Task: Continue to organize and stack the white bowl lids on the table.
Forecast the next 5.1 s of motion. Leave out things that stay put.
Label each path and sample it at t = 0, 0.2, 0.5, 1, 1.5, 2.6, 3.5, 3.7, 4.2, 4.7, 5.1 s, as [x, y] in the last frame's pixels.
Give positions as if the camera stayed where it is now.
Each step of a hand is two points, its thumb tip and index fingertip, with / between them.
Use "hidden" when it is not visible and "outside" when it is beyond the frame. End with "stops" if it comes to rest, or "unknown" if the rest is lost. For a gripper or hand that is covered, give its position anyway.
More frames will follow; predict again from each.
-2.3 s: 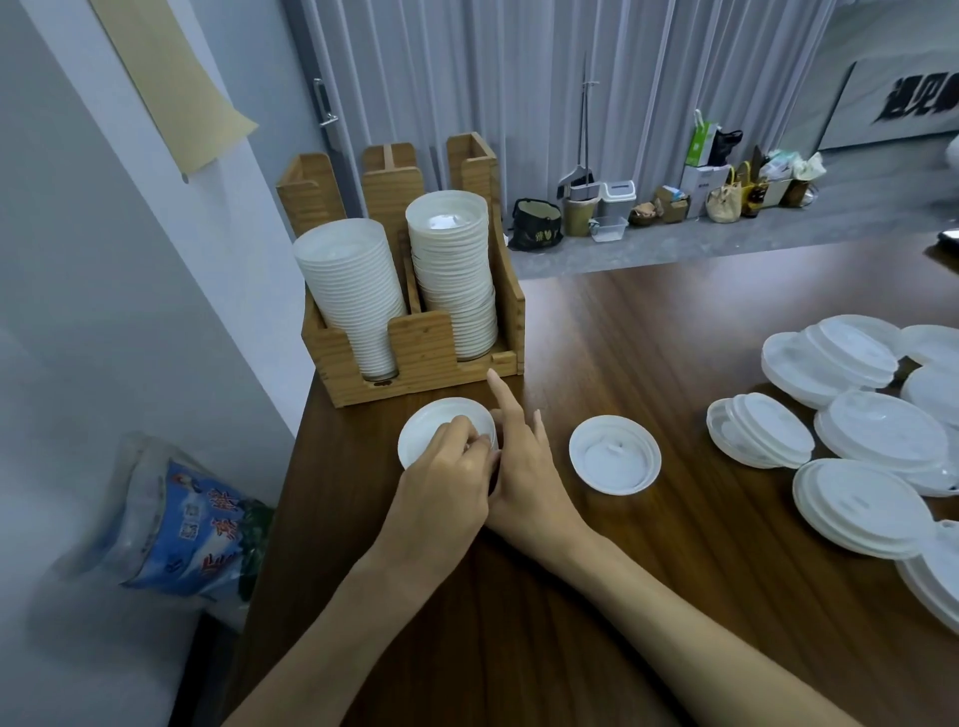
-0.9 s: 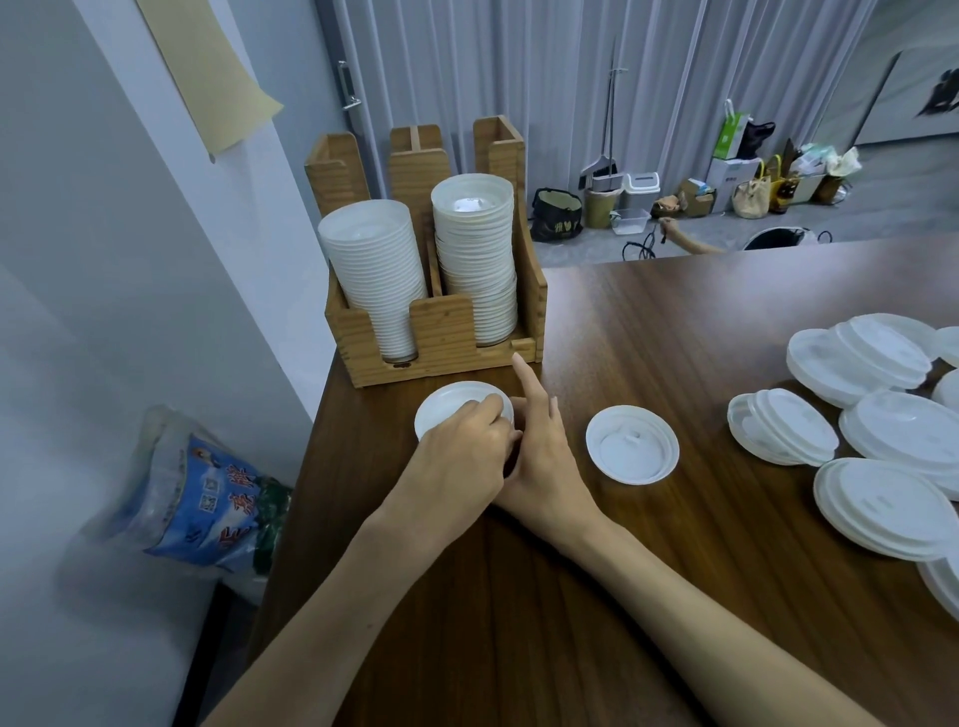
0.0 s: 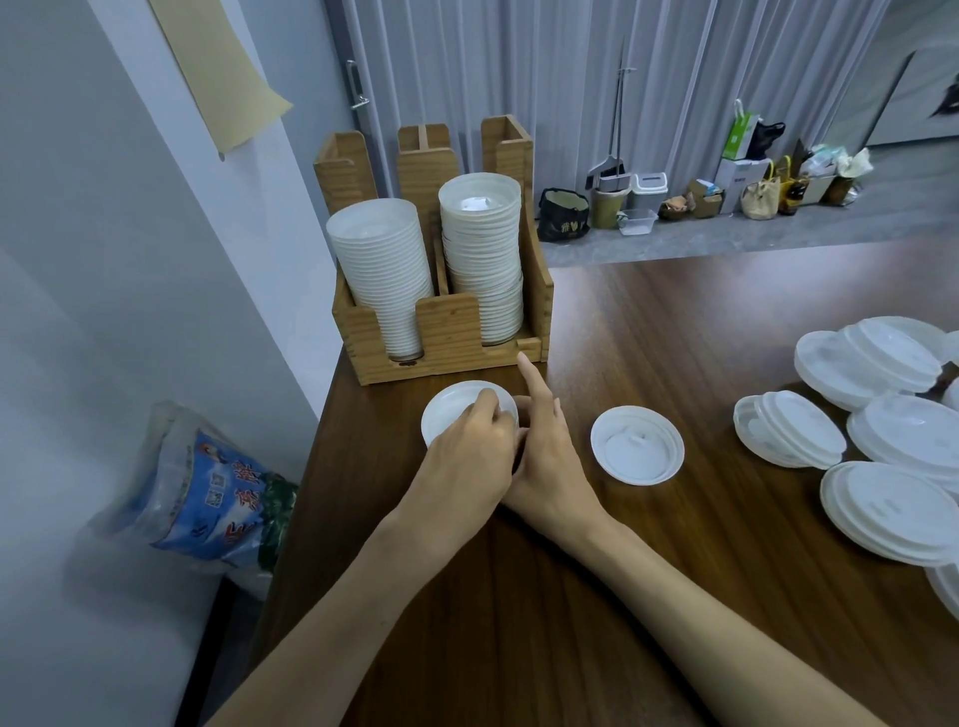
large white lid: [469, 417] [472, 414] [461, 392] [479, 409] stops
small white lid: [802, 427] [802, 427] [802, 427] [802, 427] [802, 427] [733, 445] [644, 370] [631, 408] [631, 437] [629, 445] [633, 446]
left hand: [509, 437]/[508, 419] [505, 437]/[512, 420] [477, 414]/[486, 396] [495, 442]/[507, 424] [497, 441]/[509, 428] [627, 492]/[625, 478] [619, 385]/[633, 392] [617, 449]/[624, 431] [630, 494]/[643, 473] [646, 485]/[648, 477] [644, 466]/[649, 459]
right hand: [453, 464]/[521, 349] [457, 462]/[522, 342] [454, 463]/[529, 346] [462, 448]/[527, 343] [464, 447]/[530, 342] [687, 440]/[723, 386] [638, 448]/[700, 311] [628, 506]/[655, 354] [613, 484]/[664, 353] [626, 483]/[661, 358] [748, 435]/[747, 400]

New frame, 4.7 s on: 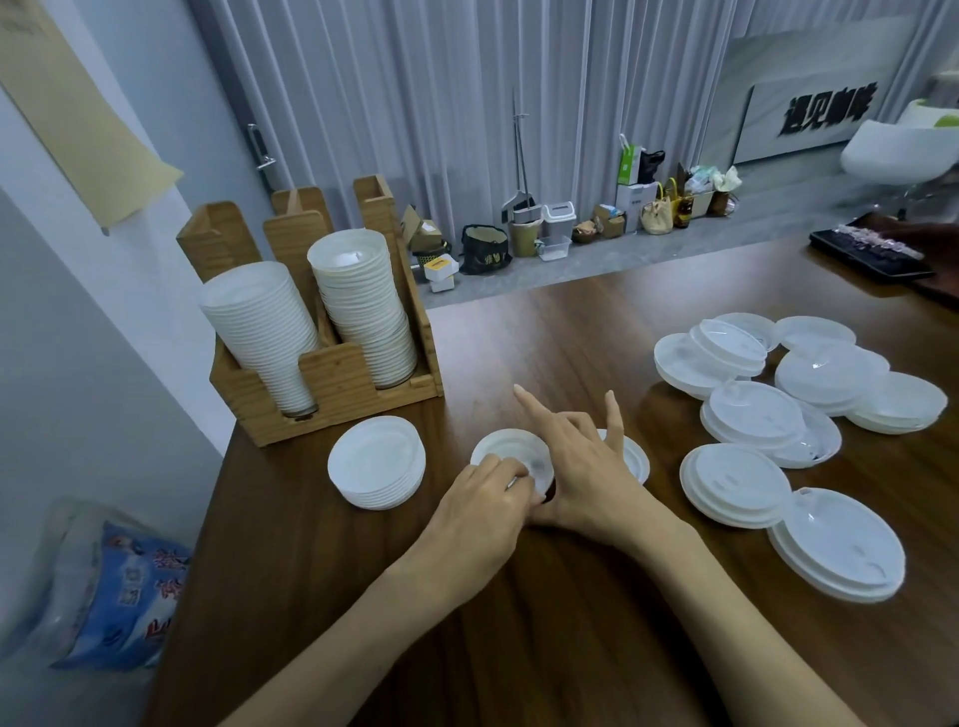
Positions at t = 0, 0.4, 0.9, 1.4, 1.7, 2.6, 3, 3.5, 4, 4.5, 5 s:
small white lid: [515, 474] [515, 474] [515, 474] [515, 474] [515, 474] [515, 474] [516, 469] [542, 461] [575, 467] stops
small white lid: [622, 459] [622, 459] [587, 460] [504, 419] [501, 441] [514, 462] [516, 460] [542, 454] [574, 460] stops
small white lid: [740, 480] [740, 480] [740, 480] [740, 480] [740, 480] [740, 480] [740, 480] [740, 480] [727, 464] [668, 451] [603, 435]
left hand: [533, 499]/[536, 491] [525, 482]/[533, 474] [516, 469]/[534, 410] [492, 461]/[496, 445] [506, 486]/[515, 463] [524, 497]/[532, 487] [538, 486]/[536, 460] [547, 496]/[558, 463] [592, 514]/[585, 472] [570, 502]/[566, 447] [584, 492]/[598, 452]
right hand: [504, 502]/[522, 380] [618, 437]/[615, 405] [585, 410]/[558, 415] [530, 396]/[526, 367] [532, 416]/[509, 409] [552, 431]/[535, 437] [537, 437]/[533, 439] [649, 403]/[662, 393] [685, 482]/[728, 401] [621, 466]/[671, 394] [631, 367]/[565, 428]

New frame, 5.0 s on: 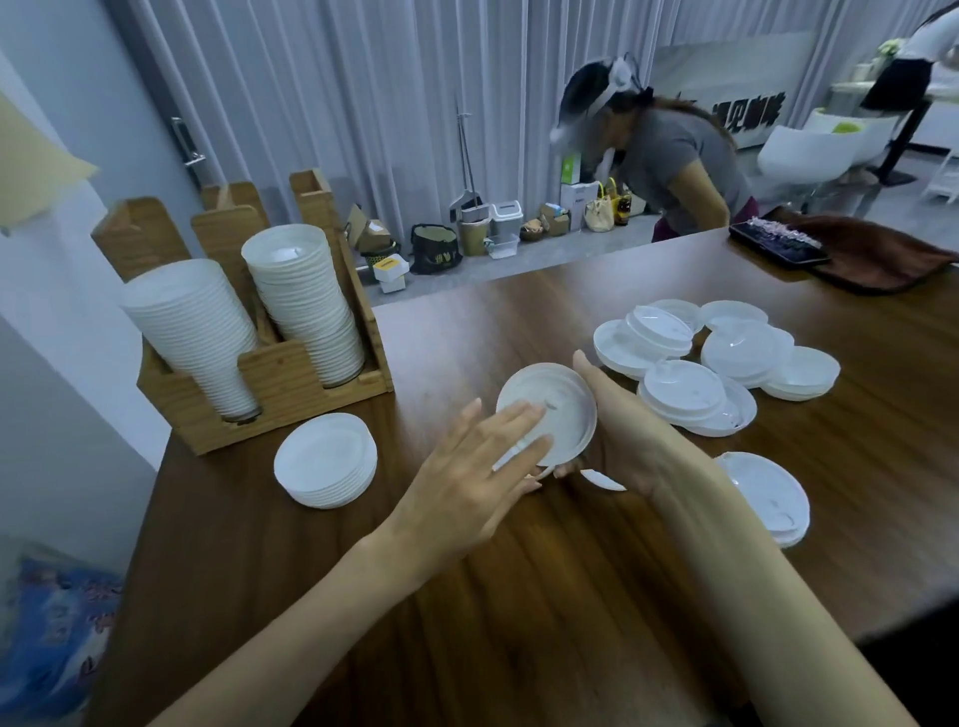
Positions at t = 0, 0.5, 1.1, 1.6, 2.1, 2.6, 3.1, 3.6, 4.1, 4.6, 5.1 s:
small white lid: [524, 450] [524, 447] [524, 447] [524, 447] [524, 447] [524, 447] [524, 447] [524, 447] [524, 447] [511, 440] [377, 364]
small white lid: [545, 414] [495, 414] [525, 435] [526, 438] [523, 438] [523, 438] [523, 438] [523, 438] hidden hidden hidden
small white lid: [605, 474] [605, 474] [605, 474] [605, 474] [605, 474] [614, 448] [530, 428] [503, 418] [520, 430] [510, 428] [375, 352]
left hand: [531, 470]/[542, 431] [470, 453]/[495, 433] [496, 471]/[523, 453] [495, 474]/[524, 458] [517, 477]/[523, 457] [534, 463]/[529, 447] [518, 464]/[525, 443] [487, 453]/[502, 436] [510, 462]/[522, 448] [508, 450]/[512, 432] [367, 322]/[371, 317]
right hand: [569, 349]/[511, 411] [561, 403]/[553, 412] [566, 413]/[555, 426] [548, 410]/[550, 428] [635, 387]/[635, 385] [656, 427]/[649, 428] [544, 386]/[532, 385] [549, 382]/[564, 429] [540, 394]/[566, 436] [520, 408]/[519, 401] [386, 352]/[394, 333]

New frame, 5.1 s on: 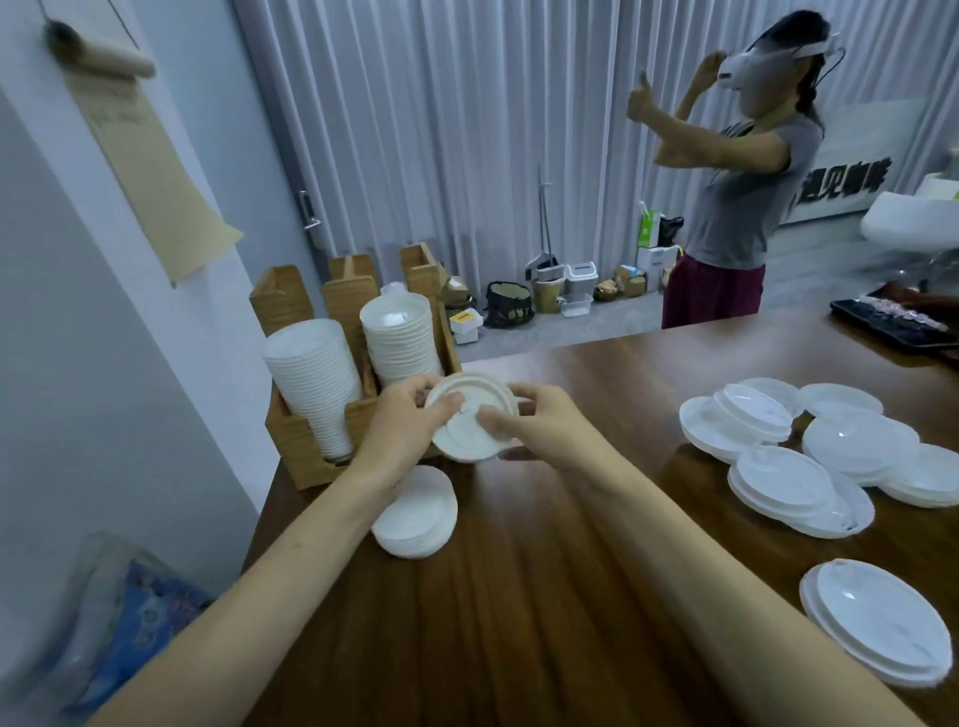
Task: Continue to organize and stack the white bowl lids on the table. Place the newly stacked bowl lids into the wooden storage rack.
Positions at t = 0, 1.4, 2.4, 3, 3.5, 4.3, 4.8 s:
small white lid: [470, 415] [394, 287] [392, 297] stops
large white lid: [878, 621] [878, 621] [878, 621] [878, 621] [878, 621] [744, 532] [462, 449]
left hand: [463, 385]/[467, 382] [398, 304]/[400, 300] [381, 346]/[403, 296] [335, 314]/[380, 264] [573, 466]/[604, 450] [655, 520]/[683, 497] [445, 435]/[474, 432]
right hand: [477, 414]/[485, 396] [419, 351]/[425, 315] [420, 342]/[408, 302] [426, 342]/[414, 305] [634, 441]/[630, 411] [700, 525]/[770, 441] [429, 480]/[486, 396]

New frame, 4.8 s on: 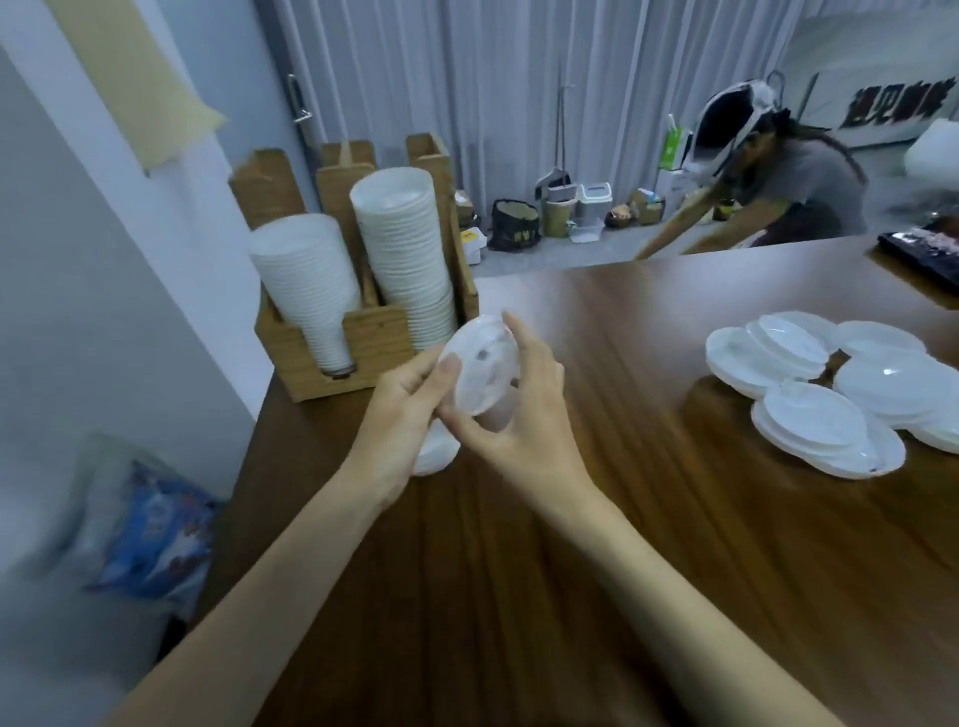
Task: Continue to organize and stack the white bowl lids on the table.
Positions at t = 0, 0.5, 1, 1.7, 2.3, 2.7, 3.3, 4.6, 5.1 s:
stack of white lids: [430, 447] [430, 447] [430, 447] [443, 431] [602, 413] [616, 424] [616, 424] [591, 410] [465, 332]
large white lid: [479, 366] [404, 416] [408, 423] [441, 422] [605, 408] [619, 414] [619, 414] hidden hidden
large white lid: [811, 417] [811, 417] [811, 417] [811, 417] [809, 410] [776, 374] [626, 353] [592, 404] [464, 318]
left hand: [457, 350]/[489, 349] [432, 424]/[435, 410] [434, 437]/[441, 426] [475, 445]/[482, 427] [631, 426]/[625, 429] [639, 376]/[646, 374] [607, 377]/[618, 367] [579, 468]/[609, 417] [473, 391]/[486, 328]
right hand: [438, 399]/[504, 310] [381, 469]/[446, 350] [391, 467]/[453, 350] [445, 499]/[465, 365] [750, 408]/[813, 371] [735, 380]/[823, 336] [593, 428]/[679, 317] [582, 460]/[636, 357] [501, 323]/[516, 288]

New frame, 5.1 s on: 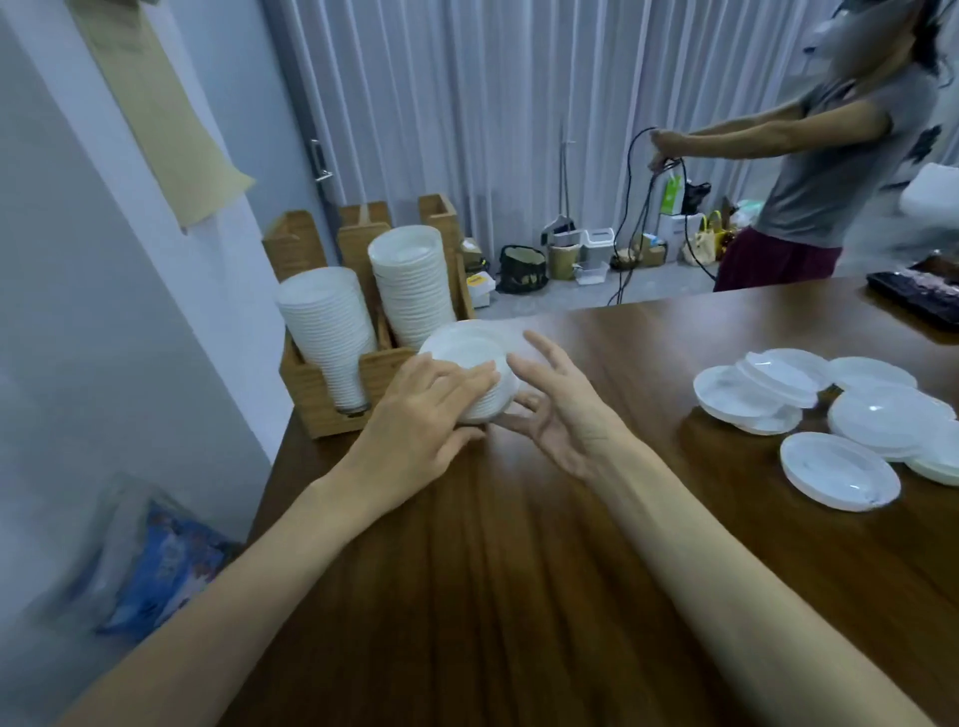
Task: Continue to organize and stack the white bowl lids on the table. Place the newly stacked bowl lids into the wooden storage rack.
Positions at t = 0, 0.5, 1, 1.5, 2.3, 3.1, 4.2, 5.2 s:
stack of white lids: [469, 370] [274, 254] [292, 255] [304, 264] [305, 261] [305, 266] [323, 263] hidden
large white lid: [468, 358] [256, 230] [278, 238] [295, 246] [296, 244] [298, 250] [322, 248] hidden
left hand: [477, 426]/[488, 367] [297, 309]/[285, 248] [311, 292]/[304, 242] [316, 296]/[313, 245] [297, 293]/[309, 256] [320, 284]/[329, 243] [725, 390]/[726, 361] [776, 381]/[770, 363]
right hand: [502, 362]/[517, 330] [325, 278]/[356, 244] [335, 337]/[346, 270] [333, 338]/[367, 256] [336, 341]/[370, 261] [334, 341]/[367, 263] [796, 381]/[781, 365] [846, 362]/[831, 410]

